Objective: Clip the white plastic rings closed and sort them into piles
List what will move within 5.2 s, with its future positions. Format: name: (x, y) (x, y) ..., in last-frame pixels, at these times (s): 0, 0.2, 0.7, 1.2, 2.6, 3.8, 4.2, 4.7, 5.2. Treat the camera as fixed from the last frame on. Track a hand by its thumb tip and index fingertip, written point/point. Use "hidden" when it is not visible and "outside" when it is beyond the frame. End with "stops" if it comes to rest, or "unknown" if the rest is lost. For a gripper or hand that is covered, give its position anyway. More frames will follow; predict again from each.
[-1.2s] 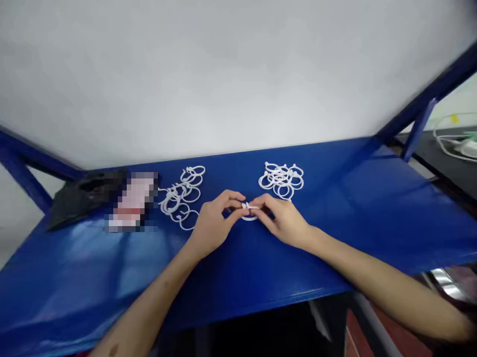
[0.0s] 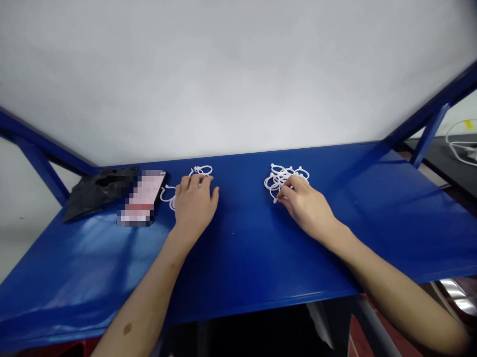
white plastic ring: hidden hidden (207, 192) (251, 201) (253, 213) (289, 178) (285, 182) hidden hidden
left hand: (217, 188)/(212, 178) (211, 190)/(202, 186) (214, 192)/(213, 195) (255, 213)/(254, 216) (245, 207)/(248, 213) (215, 189)/(208, 178) (213, 187)/(210, 182) (208, 187)/(207, 183) (215, 187)/(215, 187)
right hand: (284, 196)/(281, 198) (290, 197)/(287, 200) (280, 193)/(280, 194) (255, 211)/(254, 207) (261, 214)/(254, 217) (287, 175)/(285, 170) (280, 181)/(279, 174) (272, 192)/(268, 185) (266, 198)/(263, 191)

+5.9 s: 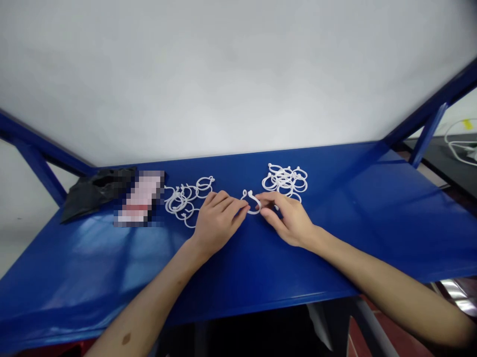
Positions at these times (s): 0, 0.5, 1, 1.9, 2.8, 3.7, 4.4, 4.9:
white plastic ring: (251, 203) (252, 209) (252, 215) (286, 179) hidden hidden hidden hidden
white plastic ring: hidden hidden hidden hidden (224, 189) (254, 207) (257, 210) (256, 211)
white plastic ring: hidden hidden hidden hidden hidden (252, 220) (233, 208) (232, 209)
left hand: (246, 206)/(247, 207) (248, 203)/(248, 202) (246, 209)/(255, 198) (211, 187)/(210, 186) (217, 189)/(218, 191) (248, 212)/(252, 213) (234, 200)/(242, 198) (248, 206)/(251, 209)
right hand: (262, 208)/(255, 198) (259, 208)/(253, 206) (259, 215)/(253, 217) (283, 174)/(281, 173) (259, 206)/(252, 202) (260, 205)/(254, 201) (260, 205)/(254, 201) (259, 208)/(258, 210)

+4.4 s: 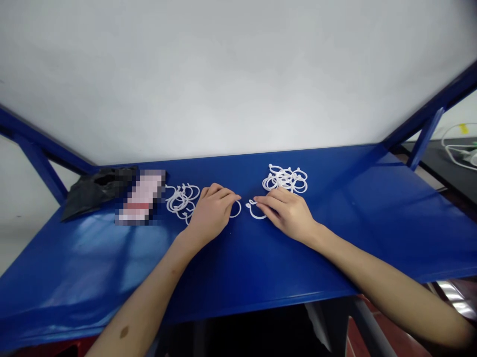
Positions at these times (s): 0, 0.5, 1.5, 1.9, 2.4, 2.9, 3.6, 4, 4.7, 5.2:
white plastic ring: (257, 210) (256, 211) (282, 182) hidden hidden hidden hidden hidden hidden hidden
white plastic ring: (233, 208) (233, 209) (230, 207) (229, 207) (252, 210) (252, 205) (251, 212) (267, 198) hidden hidden
left hand: (234, 200)/(242, 198) (249, 206)/(251, 209) (224, 201)/(227, 198) (225, 198)/(225, 199) (248, 205)/(247, 197) (248, 200)/(245, 197) (247, 205)/(251, 207) (248, 204)/(249, 196) (190, 175)/(191, 175) (200, 195)/(200, 190)
right hand: (261, 205)/(255, 201) (260, 208)/(259, 210) (280, 179)/(278, 181) (275, 187)/(272, 184) (257, 212)/(253, 199) (260, 209)/(256, 196) (260, 216)/(247, 209) (274, 193)/(262, 190) (291, 188)/(278, 185) (277, 191)/(266, 189)

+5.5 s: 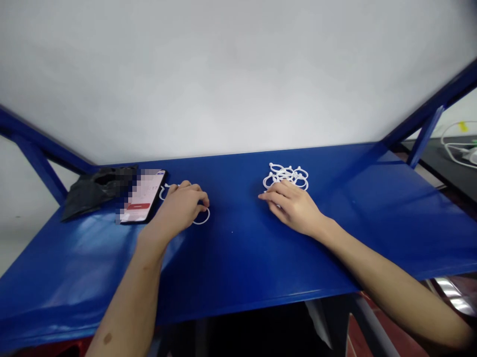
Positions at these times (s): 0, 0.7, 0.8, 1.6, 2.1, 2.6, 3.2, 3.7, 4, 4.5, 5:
white plastic ring: (200, 215) (252, 210) (251, 206) (251, 208) (306, 190) (310, 196) (307, 194) stops
left hand: (203, 205)/(207, 208) (251, 208)/(250, 201) (252, 209)/(250, 207) (247, 208)/(250, 214) (200, 189)/(195, 184) (200, 191)/(200, 187) (201, 185)/(195, 178) (201, 185)/(197, 179) (202, 185)/(201, 176) (201, 188)/(205, 175) (196, 177)/(195, 174)
right hand: (268, 202)/(258, 200) (260, 214)/(250, 204) (264, 209)/(251, 200) (260, 212)/(247, 207) (304, 182)/(303, 185) (303, 177)/(301, 176) (309, 189)/(307, 191) (305, 185)/(301, 184) (307, 182)/(304, 181) (303, 186)/(301, 181) (306, 183)/(303, 181)

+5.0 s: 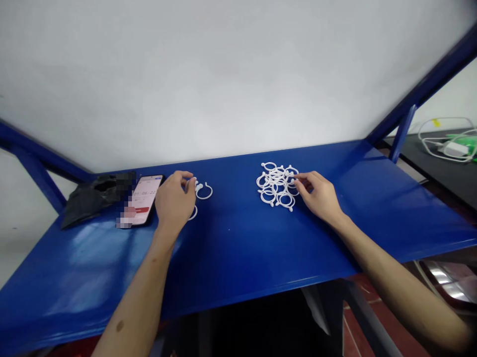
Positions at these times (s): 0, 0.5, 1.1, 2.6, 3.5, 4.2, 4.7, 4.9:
white plastic ring: hidden (192, 181) (237, 204) (246, 199) (242, 203) (259, 177) (268, 169) hidden
white plastic ring: hidden hidden (229, 204) hidden (213, 198) (213, 198) (213, 203) (218, 200)
left hand: (193, 179)/(192, 177) (182, 173)/(186, 173) (232, 194)/(233, 196) (235, 200)/(237, 196) (239, 199)/(241, 206) (225, 191)/(226, 184) (211, 195)/(213, 194) (213, 194)/(212, 196)
right hand: (296, 181)/(294, 179) (282, 187)/(276, 184) (241, 212)/(238, 201) (241, 210)/(245, 186) (248, 202)/(243, 200) (261, 171)/(256, 169) (266, 165)/(267, 167) (268, 163)/(269, 166)

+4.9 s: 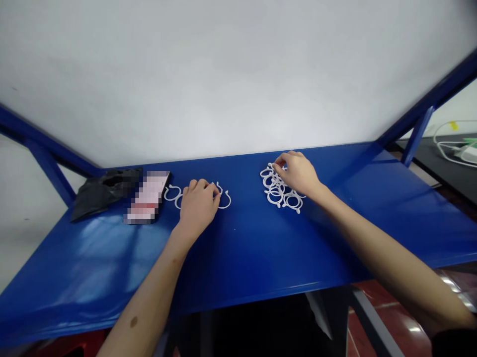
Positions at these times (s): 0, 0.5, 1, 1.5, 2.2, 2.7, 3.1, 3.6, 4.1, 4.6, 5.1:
white plastic ring: (224, 199) (249, 201) (251, 204) (252, 206) (251, 205) (262, 192) (293, 172) hidden hidden hidden hidden
white plastic ring: (214, 190) (214, 190) (214, 190) (214, 190) (214, 190) (214, 190) (215, 190) (225, 197) (250, 203) (251, 207) (251, 207)
left hand: (218, 193)/(217, 195) (241, 196)/(238, 200) (249, 202)/(248, 210) (245, 205)/(248, 212) (247, 204)/(250, 207) (238, 194)/(240, 192) (211, 192)/(211, 188) (218, 193)/(217, 194) (242, 200)/(239, 204) (248, 203)/(245, 212) (248, 203)/(244, 211)
right hand: (276, 164)/(276, 167) (252, 203)/(250, 195) (259, 204)/(251, 202) (259, 208)/(252, 210) (257, 207)/(249, 206) (268, 190)/(263, 187) (289, 165)/(286, 167) (283, 168)/(280, 170) (257, 206)/(252, 196) (258, 206)/(250, 204) (257, 206)/(249, 204)

